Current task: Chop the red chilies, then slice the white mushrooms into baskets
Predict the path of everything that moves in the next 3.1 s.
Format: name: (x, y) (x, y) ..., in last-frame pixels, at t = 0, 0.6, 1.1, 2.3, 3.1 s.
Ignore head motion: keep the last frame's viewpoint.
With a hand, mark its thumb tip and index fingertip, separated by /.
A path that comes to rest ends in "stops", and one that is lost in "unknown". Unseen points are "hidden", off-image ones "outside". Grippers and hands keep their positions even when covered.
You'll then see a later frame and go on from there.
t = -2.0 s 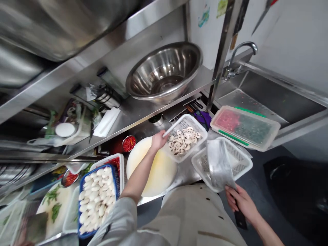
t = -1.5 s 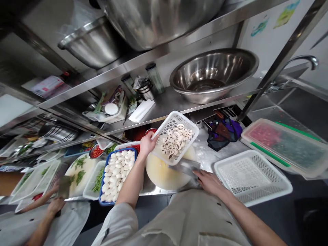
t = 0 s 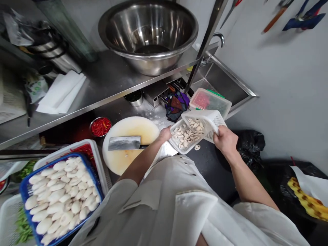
white perforated plastic basket: (205, 124) (209, 126) (220, 135) outside (311, 57)
white perforated plastic basket: (183, 137) (183, 136) (178, 131) hidden hidden
left hand: (170, 134)/(170, 126) (167, 134)/(168, 126) (191, 135)/(192, 132) (246, 167)/(211, 86) (237, 147)/(192, 80)
right hand: (215, 133)/(216, 136) (222, 140)/(225, 145) (230, 156)/(233, 156) outside outside/(314, 92)

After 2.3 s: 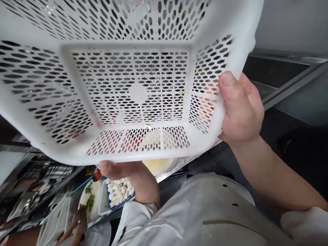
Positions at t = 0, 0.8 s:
left hand: (104, 164)/(92, 123) (113, 152)/(109, 114)
right hand: (228, 74)/(205, 75) (223, 84)/(212, 83)

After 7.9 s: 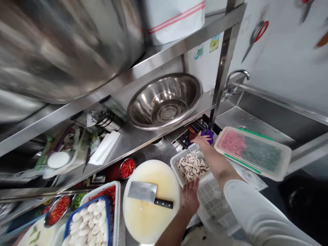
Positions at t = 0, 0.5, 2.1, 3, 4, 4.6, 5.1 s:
steel cleaver with black handle: (146, 193) (146, 193) (146, 193) (148, 197) (161, 198) (159, 195) (154, 194)
purple and brown cleaning rags: (204, 136) (195, 136) (126, 132) (135, 131) stops
left hand: (196, 194)/(198, 178) (198, 198)/(200, 179) outside/(136, 243) (104, 217)/(102, 209) (92, 237)/(87, 222) (98, 227)/(92, 217) (88, 229)/(87, 217)
right hand: (187, 139)/(200, 132) (196, 139)/(198, 136) (122, 139)/(126, 128) (166, 209)/(160, 198) (173, 208)/(174, 202) (171, 208)/(173, 199) (167, 205)/(166, 200)

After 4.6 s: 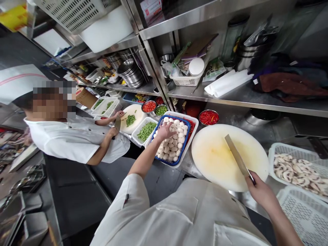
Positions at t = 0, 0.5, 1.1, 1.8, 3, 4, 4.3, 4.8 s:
steel cleaver with black handle: (238, 157) (234, 153) (237, 158) (242, 164) (243, 161) (241, 156) stops
white mushroom: hidden (167, 127) (200, 142) (220, 145) (228, 150) (230, 151) stops
left hand: (175, 133)/(172, 124) (169, 129)/(169, 121) (200, 147)/(204, 139) (219, 156)/(218, 151) (223, 152)/(223, 148) (226, 153)/(226, 151) stops
right hand: (245, 175)/(243, 170) (243, 170)/(238, 165) (247, 175)/(240, 172) (252, 186)/(245, 177) (249, 178)/(243, 174) (250, 174)/(244, 172) (249, 174)/(244, 172) (251, 175)/(246, 174)

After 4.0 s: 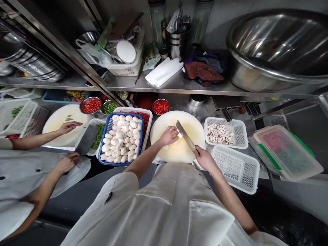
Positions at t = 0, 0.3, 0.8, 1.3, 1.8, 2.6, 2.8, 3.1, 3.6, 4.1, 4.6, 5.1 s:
steel cleaver with black handle: (187, 137) (185, 138) (186, 138) (186, 136) (182, 136) (185, 144) (183, 145) (180, 143) (182, 145) (184, 140) (176, 151) (176, 153)
white mushroom: (166, 147) (166, 147) (166, 147) (166, 147) (166, 147) (177, 143) (177, 144) (177, 144) (176, 144) (174, 136) stops
left hand: (178, 137)/(178, 136) (178, 138)/(178, 135) (178, 138)/(178, 135) (178, 138)/(179, 135) (179, 138)/(179, 135) (175, 147)/(176, 143) (176, 147)/(176, 144) (176, 146)/(176, 144) (176, 146)/(177, 143) (169, 149)/(169, 143) (166, 151)/(168, 149) (165, 151)/(168, 149)
right hand: (193, 149)/(191, 149) (192, 150)/(190, 149) (194, 150)/(192, 150) (193, 148)/(191, 150) (189, 145)/(187, 149) (194, 156)/(193, 158) (193, 157)/(193, 160) (189, 153)/(189, 157) (191, 156)/(191, 160) (191, 153)/(190, 157) (187, 162)/(188, 167) (186, 163)/(187, 168)

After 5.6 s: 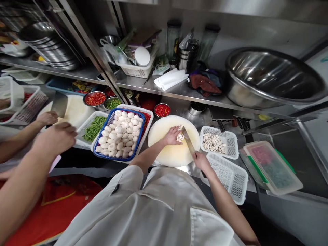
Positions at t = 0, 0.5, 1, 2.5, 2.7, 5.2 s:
white mushroom: (180, 137) (186, 134) (180, 131) hidden hidden hidden
left hand: (181, 145)/(182, 132) (187, 140)/(187, 130) (183, 134)/(181, 128) (126, 138)/(116, 131) (129, 139)/(122, 129) (126, 145)/(129, 137)

